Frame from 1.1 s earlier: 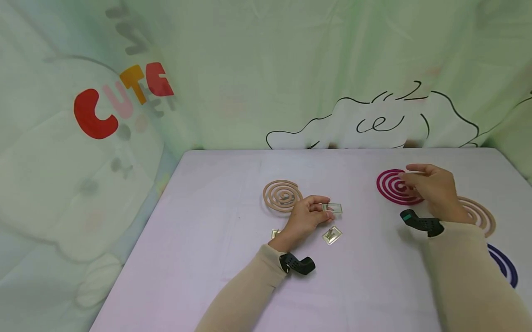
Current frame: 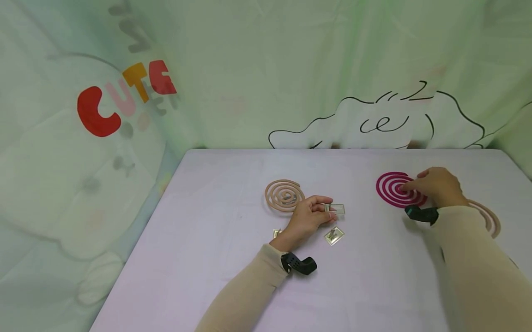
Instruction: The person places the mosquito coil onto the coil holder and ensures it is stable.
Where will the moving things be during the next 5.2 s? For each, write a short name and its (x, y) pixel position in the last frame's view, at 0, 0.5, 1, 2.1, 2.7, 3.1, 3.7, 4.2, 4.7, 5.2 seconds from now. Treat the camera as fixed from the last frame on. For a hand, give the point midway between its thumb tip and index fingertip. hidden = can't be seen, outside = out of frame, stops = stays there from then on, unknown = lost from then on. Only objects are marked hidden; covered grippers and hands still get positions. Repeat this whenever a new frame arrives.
magenta mosquito coil: (401, 190) hidden hidden (376, 193) (364, 193) (356, 192) (344, 197) (338, 199) stops

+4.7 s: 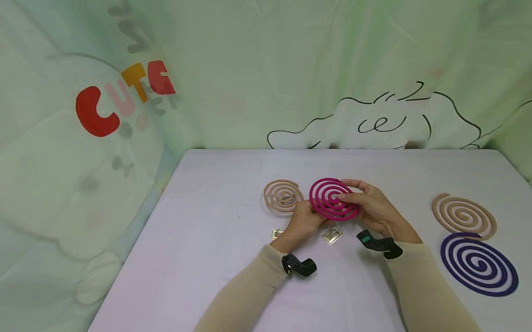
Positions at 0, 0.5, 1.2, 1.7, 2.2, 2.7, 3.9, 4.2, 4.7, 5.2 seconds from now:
left hand: (345, 209) (345, 210) (342, 211) (342, 211) (345, 208) (340, 202) (334, 194) stops

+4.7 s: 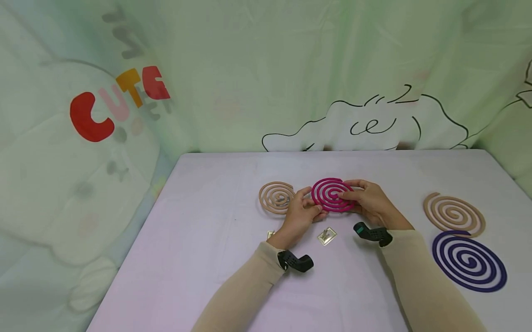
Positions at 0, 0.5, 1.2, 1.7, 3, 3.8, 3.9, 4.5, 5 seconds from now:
left hand: (329, 196) (329, 197) (328, 196) (329, 197) (327, 201) (334, 225) (335, 228) (341, 237) (346, 235)
right hand: (352, 187) (353, 188) (354, 188) (354, 187) (366, 189) (364, 210) (363, 212) (352, 219) (347, 229)

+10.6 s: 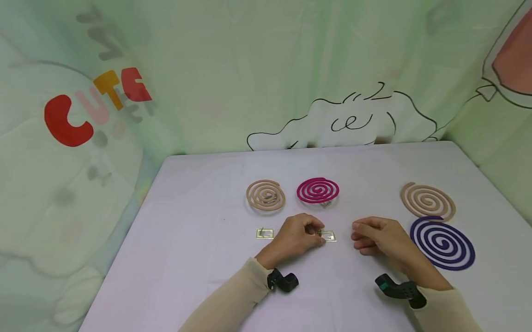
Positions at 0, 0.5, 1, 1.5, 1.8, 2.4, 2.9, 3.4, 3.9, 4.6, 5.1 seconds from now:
purple mosquito coil: (442, 243) (442, 243) (442, 243) (442, 243) (439, 242) (436, 243) (427, 240) (407, 232) (378, 227) (346, 228) (336, 229)
right hand: (364, 225) (400, 228) (455, 227) (477, 238) (468, 241) (464, 243) (455, 230) (425, 221) (396, 216) (361, 214) (351, 215)

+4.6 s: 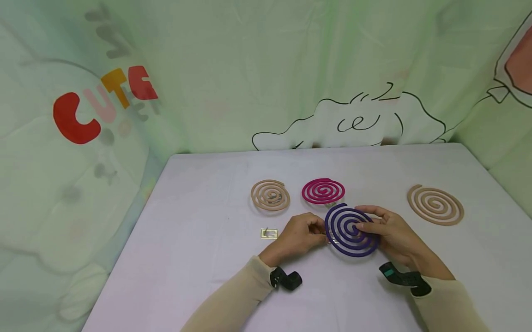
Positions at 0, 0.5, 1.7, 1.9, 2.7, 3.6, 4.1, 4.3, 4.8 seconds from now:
purple mosquito coil: (352, 231) (342, 231) (330, 228) stops
right hand: (367, 216) (357, 217) (346, 214) stops

